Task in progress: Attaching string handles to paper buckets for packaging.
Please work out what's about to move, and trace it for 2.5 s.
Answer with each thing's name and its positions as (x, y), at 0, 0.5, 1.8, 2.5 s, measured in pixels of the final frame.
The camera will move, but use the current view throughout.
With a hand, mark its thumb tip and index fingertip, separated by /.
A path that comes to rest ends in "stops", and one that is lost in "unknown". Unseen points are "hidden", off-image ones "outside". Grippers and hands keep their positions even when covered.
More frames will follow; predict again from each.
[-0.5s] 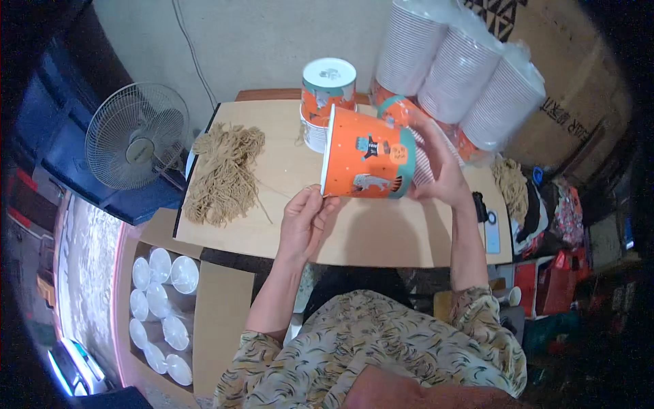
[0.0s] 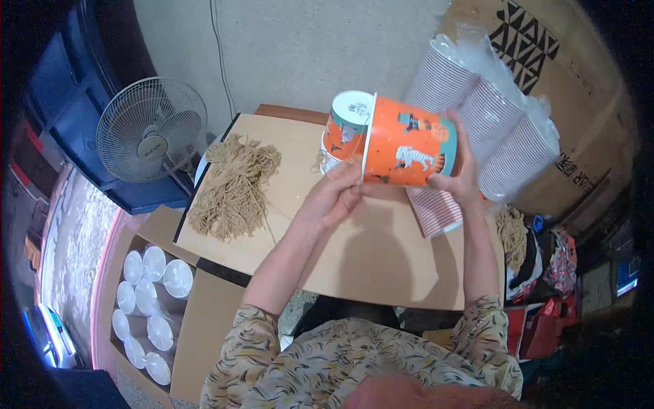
orange printed paper bucket with string handle: (409, 143) (368, 101) (356, 125) (356, 125)
left hand: (352, 162)/(361, 160) (308, 94)/(318, 85) (402, 222)/(403, 217) (449, 221)/(449, 213)
right hand: (430, 177)/(449, 112) (373, 89)/(388, 55) (439, 221)/(443, 217) (454, 220)/(448, 223)

